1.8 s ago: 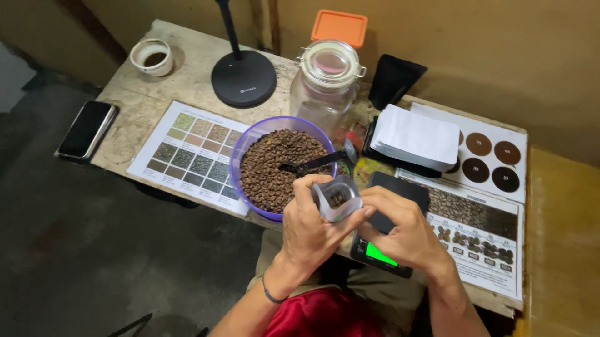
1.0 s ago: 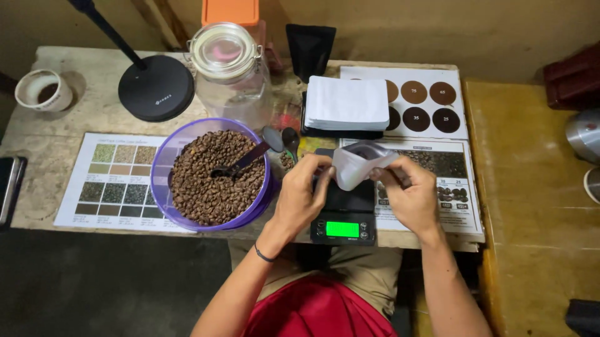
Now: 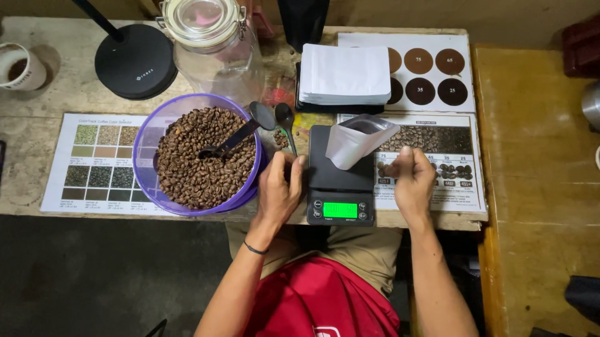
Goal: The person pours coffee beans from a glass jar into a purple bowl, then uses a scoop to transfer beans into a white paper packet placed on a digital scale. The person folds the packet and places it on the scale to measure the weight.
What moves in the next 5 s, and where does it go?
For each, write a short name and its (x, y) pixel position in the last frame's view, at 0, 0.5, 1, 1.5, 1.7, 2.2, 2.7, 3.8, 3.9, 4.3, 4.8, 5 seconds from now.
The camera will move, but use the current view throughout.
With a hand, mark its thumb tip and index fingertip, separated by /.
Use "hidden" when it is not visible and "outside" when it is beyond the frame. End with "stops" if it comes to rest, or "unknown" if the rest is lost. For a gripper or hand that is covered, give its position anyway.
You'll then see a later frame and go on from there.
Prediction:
white coffee packet: (357, 141) (357, 141) (336, 157) (280, 162) (253, 158) (236, 159) (235, 159) (233, 155) (232, 155) (230, 159) (228, 156) (235, 150)
left hand: (301, 160)/(296, 165) (298, 157)/(297, 153) (365, 180)/(325, 123) (273, 213)/(247, 165) (277, 219)/(256, 178) (247, 226)/(244, 165) (250, 228)/(255, 173) (273, 189)/(274, 179) (271, 190)/(271, 160) (272, 197)/(270, 182) (264, 197)/(260, 151) (265, 198)/(254, 194)
right hand: (406, 149)/(393, 164) (401, 148)/(388, 151) (355, 166)/(352, 167) (288, 153)/(293, 153) (253, 153)/(253, 147) (235, 157)/(230, 152) (238, 156)/(226, 152) (227, 144)/(219, 139) (226, 145)/(220, 139) (220, 148)/(217, 145) (219, 148)/(218, 142) (232, 139)/(227, 135)

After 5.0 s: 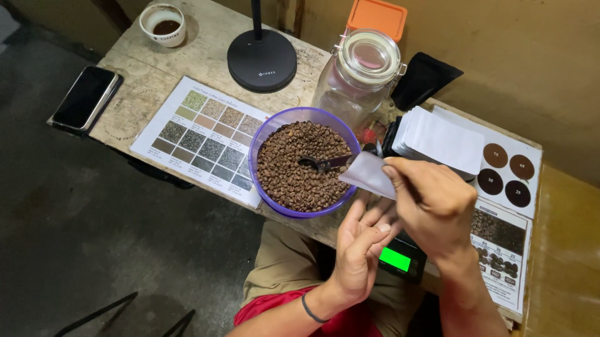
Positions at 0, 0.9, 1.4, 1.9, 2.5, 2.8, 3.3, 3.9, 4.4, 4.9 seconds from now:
white coffee packet: (369, 175) (451, 201) (452, 205) (440, 203) (440, 203) (451, 203) (405, 220) (281, 216) (279, 212) (281, 204)
black coffee scoop: (337, 162) (337, 162) (337, 162) (337, 162) (337, 162) (337, 162) (337, 162) (337, 162) (337, 160) (346, 154)
left hand: (387, 227)/(372, 219) (431, 200)/(443, 189) (440, 196)/(451, 191) (391, 195)/(393, 191) (393, 196)/(396, 198) (437, 209)/(436, 174) (448, 244)/(409, 196) (310, 233)/(273, 199) (305, 228)/(269, 193) (306, 220)/(268, 186)
right hand: (390, 168)/(388, 164) (480, 209)/(479, 208) (479, 215)/(478, 213) (461, 224)/(464, 225) (470, 226)/(465, 221) (486, 221)/(497, 210) (439, 244)/(431, 242) (360, 158)/(377, 126) (334, 164)/(343, 138) (348, 150)/(359, 140)

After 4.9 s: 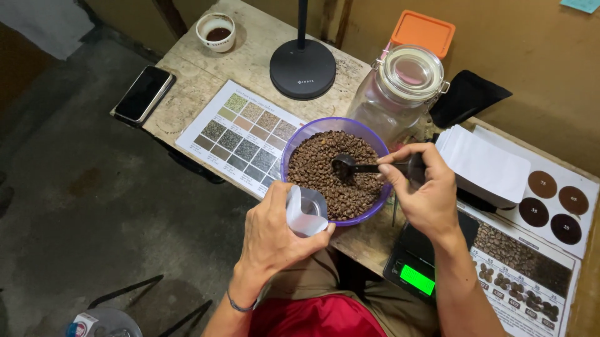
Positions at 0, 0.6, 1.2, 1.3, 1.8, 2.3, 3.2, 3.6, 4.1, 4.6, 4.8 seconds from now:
white coffee packet: (306, 212) (307, 211) (308, 212) (308, 213) (337, 223) (454, 242) (468, 227) (468, 227) (468, 227) (482, 231) (490, 234)
black coffee scoop: (375, 168) (365, 197) (382, 171) (373, 176) stops
left hand: (329, 231)/(296, 193) (331, 224)/(295, 194) (335, 226)/(295, 195) (336, 227)/(296, 199) (373, 239)/(331, 209) (499, 278)/(462, 225) (435, 217)/(442, 213) (407, 216)/(404, 214) (407, 213)/(402, 215) (453, 227)/(460, 201) (503, 250)/(510, 208)
right hand: (378, 166)/(390, 157) (374, 202)/(398, 194) (392, 169)/(404, 164) (379, 174)/(389, 169) (434, 181)/(446, 174) (470, 261)/(471, 250) (496, 249)/(497, 241) (493, 250)/(487, 260) (523, 262)/(490, 266) (526, 258)/(523, 246) (508, 243)/(512, 236)

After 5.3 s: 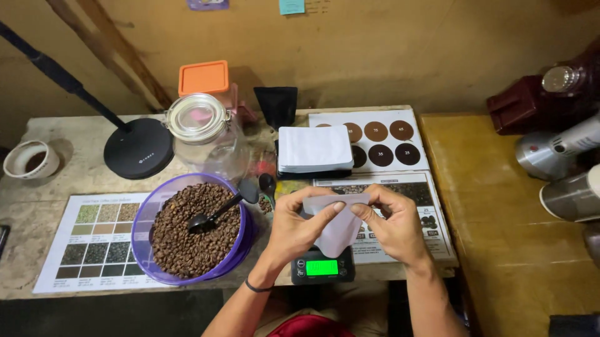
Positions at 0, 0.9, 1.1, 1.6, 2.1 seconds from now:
white coffee packet: (337, 221) (341, 227) (347, 228) (355, 237) (374, 243)
left hand: (343, 206)/(338, 197) (344, 211)/(342, 209) (339, 207)/(336, 206) (360, 222)/(358, 221) (369, 221)/(363, 225)
right hand: (351, 204)/(355, 212) (356, 209)/(356, 214) (365, 209)/(368, 214) (367, 222)/(368, 219) (395, 229)/(402, 227)

